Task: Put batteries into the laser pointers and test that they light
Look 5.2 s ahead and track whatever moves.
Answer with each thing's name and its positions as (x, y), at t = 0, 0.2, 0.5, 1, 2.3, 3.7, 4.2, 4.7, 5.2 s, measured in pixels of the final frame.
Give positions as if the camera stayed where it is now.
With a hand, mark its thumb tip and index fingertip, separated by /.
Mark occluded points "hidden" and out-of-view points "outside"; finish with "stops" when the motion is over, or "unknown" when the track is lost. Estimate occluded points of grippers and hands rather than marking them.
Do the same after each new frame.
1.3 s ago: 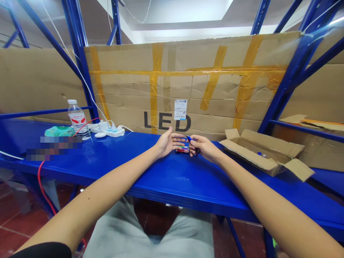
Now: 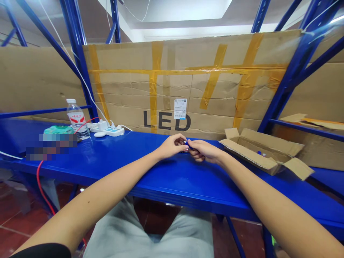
left hand: (190, 146)/(188, 142) (191, 152)/(191, 150) (185, 146)/(188, 145) (186, 144)/(182, 148) (187, 145)/(186, 143) (187, 146)/(186, 143) (180, 144)/(184, 143) (183, 146)/(186, 145) (181, 158)/(181, 159)
right hand: (185, 139)/(191, 149) (185, 139)/(190, 151) (187, 147)/(191, 150) (189, 146)/(188, 150) (185, 147)/(185, 147) (187, 144)/(190, 148) (189, 142)/(193, 147) (190, 144)/(193, 148) (194, 147)/(196, 151)

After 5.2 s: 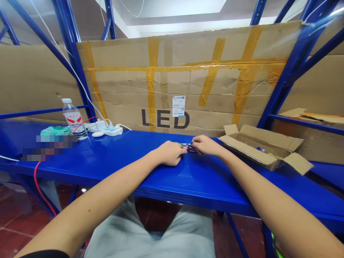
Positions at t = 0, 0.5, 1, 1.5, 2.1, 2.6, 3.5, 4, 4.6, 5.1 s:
blue laser pointer: (190, 145) (189, 146) (190, 146) (187, 144) (183, 142) (182, 140) (181, 140) (183, 140) (191, 139) (191, 144)
left hand: (180, 156)/(181, 157) (178, 152)/(181, 155) (175, 151)/(178, 152) (177, 155)/(176, 155) (182, 143)/(185, 144) (182, 136)/(182, 140) (182, 139)/(179, 141) (182, 141)/(183, 138) (183, 147)/(194, 139) (184, 147)/(196, 137)
right hand: (193, 145)/(195, 149) (193, 148)/(193, 151) (192, 147)/(194, 151) (190, 148)/(183, 149) (184, 145)/(187, 148) (188, 136)/(187, 137) (184, 142)/(181, 140) (182, 144)/(180, 143) (188, 140)/(190, 142) (185, 144)/(184, 144)

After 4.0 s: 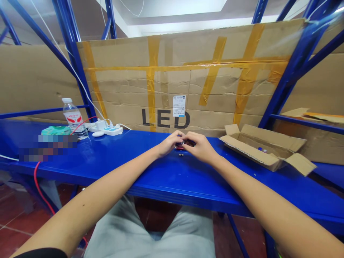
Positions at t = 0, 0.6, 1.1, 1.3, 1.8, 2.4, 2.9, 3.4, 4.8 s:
blue laser pointer: (183, 140) (191, 139) (192, 144) (191, 140) (190, 141) (189, 142) (190, 141) (188, 141) (186, 142)
left hand: (182, 141)/(183, 138) (183, 146)/(194, 139) (184, 147)/(196, 137) (177, 140)/(185, 136) (179, 155)/(180, 156) (183, 144)/(185, 145) (183, 154)/(184, 155) (183, 141)/(185, 142) (183, 146)/(184, 145)
right hand: (182, 143)/(180, 143) (188, 140)/(191, 142) (185, 144)/(184, 144) (188, 142)/(188, 143) (189, 144)/(189, 144) (183, 146)/(185, 148) (191, 143)/(188, 143) (188, 146)/(186, 146) (185, 144)/(185, 143)

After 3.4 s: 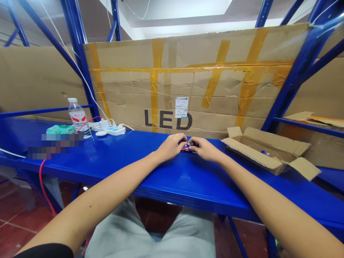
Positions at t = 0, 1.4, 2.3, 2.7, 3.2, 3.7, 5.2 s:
left hand: (185, 143)/(187, 143) (185, 148)/(186, 146) (187, 146)/(187, 145) (186, 140)/(186, 147) (188, 143)/(188, 145) (187, 143)/(188, 145) (184, 138)/(184, 136)
right hand: (190, 147)/(189, 147) (187, 146)/(187, 144) (189, 143)/(191, 144) (188, 141)/(192, 142) (188, 142)/(193, 142) (189, 139)/(193, 145) (193, 144)/(194, 145)

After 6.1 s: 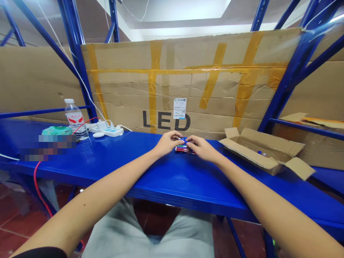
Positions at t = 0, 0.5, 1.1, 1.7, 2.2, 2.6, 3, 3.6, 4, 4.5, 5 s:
blue laser pointer: (184, 140) (185, 138) (190, 138) (189, 139) (192, 138) (193, 137) (192, 139) (194, 137) stops
left hand: (186, 143)/(183, 138) (164, 121)/(179, 129) (164, 121)/(180, 128) (164, 121)/(180, 129) (162, 122)/(179, 130) (162, 122)/(178, 130) (164, 122)/(179, 130) stops
right hand: (186, 143)/(185, 145) (189, 138)/(188, 144) (192, 138)/(190, 142) (192, 140)/(190, 143) (194, 138)/(191, 141) (195, 137)/(192, 141) (194, 139)/(192, 143) (197, 137)/(194, 141) stops

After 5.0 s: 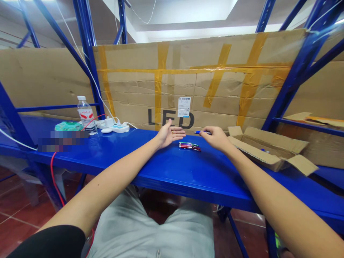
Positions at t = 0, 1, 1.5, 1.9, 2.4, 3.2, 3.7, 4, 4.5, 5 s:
blue laser pointer: (199, 133) (194, 137) (188, 138) (188, 137) (189, 136) (187, 142) stops
left hand: (170, 118)/(183, 127) (171, 118)/(184, 128) (187, 141)/(188, 139) (183, 138)/(184, 139) (185, 136)/(185, 137) (183, 140)/(182, 143) (174, 138)/(175, 137) stops
right hand: (201, 132)/(200, 136) (196, 137)/(197, 142) (189, 138)/(191, 146) (195, 139)/(193, 139) (198, 136)/(194, 134) (194, 142)/(193, 144) (204, 141)/(201, 142) (206, 144)/(202, 144) stops

